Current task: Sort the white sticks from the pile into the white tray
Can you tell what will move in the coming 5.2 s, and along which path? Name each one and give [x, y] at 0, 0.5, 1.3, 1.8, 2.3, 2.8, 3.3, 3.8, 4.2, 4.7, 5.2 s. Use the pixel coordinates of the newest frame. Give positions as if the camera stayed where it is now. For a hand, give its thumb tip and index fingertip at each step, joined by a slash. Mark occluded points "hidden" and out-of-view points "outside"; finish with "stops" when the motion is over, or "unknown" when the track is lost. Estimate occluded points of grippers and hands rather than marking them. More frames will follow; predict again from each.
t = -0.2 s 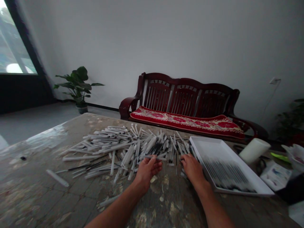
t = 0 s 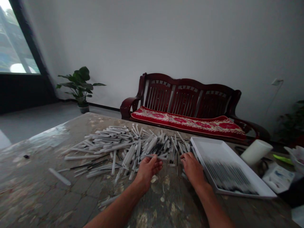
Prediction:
translucent white pen barrel: [156, 157] [155, 154] [155, 155] [155, 158] [159, 162] [158, 161] [159, 162] [159, 161] [159, 161] [159, 162] [166, 162]
left hand: [157, 155]/[156, 157] [156, 153]/[156, 154] [157, 153]/[155, 154] [158, 155]/[156, 158] [162, 160]/[159, 162] [161, 157]/[158, 163] [162, 159]/[159, 163] [161, 158]/[158, 161] [162, 158]/[158, 161] [162, 158]/[159, 161] [166, 162]/[168, 166]
right hand: [182, 159]/[179, 159] [170, 159]/[170, 156] [169, 159]/[169, 155] [168, 163]/[168, 158] [172, 166]/[168, 161] [172, 165]/[169, 168] [170, 166]/[170, 176] [172, 163]/[170, 171] [169, 165]/[169, 170] [170, 165]/[170, 171] [179, 162]/[180, 168]

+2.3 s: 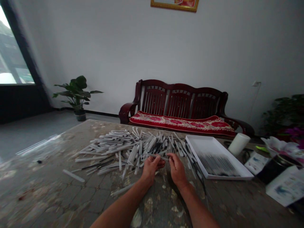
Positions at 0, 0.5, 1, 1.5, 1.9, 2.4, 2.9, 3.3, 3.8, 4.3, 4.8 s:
translucent white pen barrel: [159, 157] [158, 156] [159, 157] [159, 156] [159, 156] [159, 157] [165, 156] [166, 167] [157, 156] [158, 156] [160, 157]
left hand: [162, 155]/[159, 158] [160, 153]/[158, 158] [162, 154]/[159, 158] [161, 153]/[158, 156] [161, 153]/[158, 156] [161, 153]/[159, 157] [165, 156]/[167, 160] [168, 162]/[168, 168] [160, 153]/[157, 155] [160, 153]/[158, 155] [163, 155]/[161, 157]
right hand: [170, 159]/[166, 156] [170, 158]/[168, 162] [168, 159]/[169, 168] [170, 156]/[168, 164] [168, 159]/[168, 164] [168, 159]/[169, 164] [176, 156]/[177, 161] [175, 155]/[173, 159] [172, 160]/[170, 160] [170, 159]/[166, 159] [168, 161]/[165, 163]

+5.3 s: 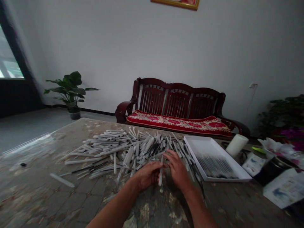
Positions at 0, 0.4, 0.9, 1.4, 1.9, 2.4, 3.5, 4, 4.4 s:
translucent white pen barrel: [161, 170] [168, 162] hidden hidden hidden hidden hidden hidden hidden
translucent white pen barrel: hidden hidden hidden hidden hidden hidden [146, 157] [151, 158] [154, 159]
left hand: [163, 161]/[164, 164] [166, 164]/[169, 169] [169, 168]/[169, 170] [167, 162]/[167, 167] [163, 170]/[166, 172] unknown
right hand: [171, 162]/[165, 155] [175, 163]/[170, 161] [201, 167]/[198, 159] [204, 167]/[201, 163] [193, 157]/[190, 157] [166, 155]/[162, 153] [168, 164]/[166, 164] [175, 156]/[172, 155] [173, 158]/[171, 156]

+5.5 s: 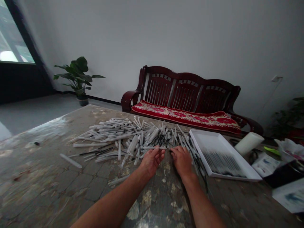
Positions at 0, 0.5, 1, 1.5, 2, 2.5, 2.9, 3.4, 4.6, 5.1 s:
translucent white pen barrel: [155, 148] [158, 149] [158, 147] [156, 147] [159, 149] [160, 149] [161, 151] [161, 151] [162, 153] [163, 153]
left hand: [159, 147]/[158, 149] [162, 148]/[160, 149] [161, 147]/[160, 148] [162, 148]/[160, 147] [164, 149]/[161, 148] [165, 149]/[162, 149] [166, 150]/[162, 150] [168, 150]/[163, 151] [169, 152]/[164, 153] [169, 152]/[165, 153]
right hand: [173, 153]/[170, 150] [172, 154]/[171, 155] [172, 156]/[168, 154] [172, 152]/[172, 151] [172, 152]/[172, 151] [172, 152]/[171, 151] [172, 153]/[170, 156] [172, 153]/[170, 157] [172, 153]/[171, 161] [173, 152]/[172, 163]

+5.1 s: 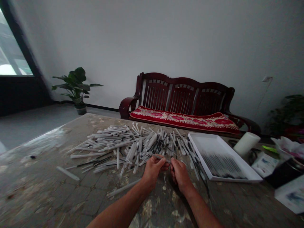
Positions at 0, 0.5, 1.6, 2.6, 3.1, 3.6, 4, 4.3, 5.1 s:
translucent white pen barrel: [162, 159] [163, 165] [160, 156] [160, 155] [160, 155] [161, 155] [162, 156] [162, 155] [180, 170]
left hand: [167, 158]/[163, 159] [168, 160]/[169, 174] [163, 153]/[161, 156] [161, 153]/[159, 154] [160, 153]/[158, 154] [161, 153]/[159, 154] [164, 154]/[161, 155] [162, 154]/[160, 154] [176, 181]/[185, 177]
right hand: [172, 157]/[171, 169] [175, 159]/[176, 170] [184, 162]/[183, 161] [181, 156]/[178, 154] [173, 156]/[175, 155] [172, 158]/[172, 156] [172, 157]/[171, 160] [174, 155]/[171, 157] [181, 168]/[180, 169]

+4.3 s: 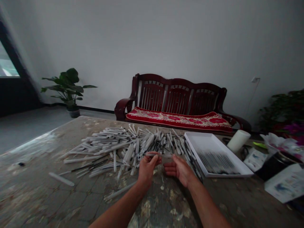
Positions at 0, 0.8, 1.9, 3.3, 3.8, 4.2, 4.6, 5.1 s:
translucent white pen barrel: [160, 155] [177, 169] hidden hidden hidden hidden hidden hidden
translucent white pen barrel: hidden hidden hidden hidden [164, 162] [151, 155] [146, 153] [144, 153]
left hand: [159, 154]/[157, 154] [173, 180]/[182, 176] [166, 174]/[171, 174] [163, 168]/[166, 168] [165, 161]/[166, 170] [155, 152]/[155, 155] [146, 150]/[148, 152] [147, 151]/[148, 153]
right hand: [171, 155]/[168, 157] [178, 167]/[177, 168] [190, 151]/[188, 151] [173, 160]/[175, 158] [171, 171]/[170, 174] [170, 160]/[171, 159] [175, 161]/[171, 159] [175, 162]/[170, 161]

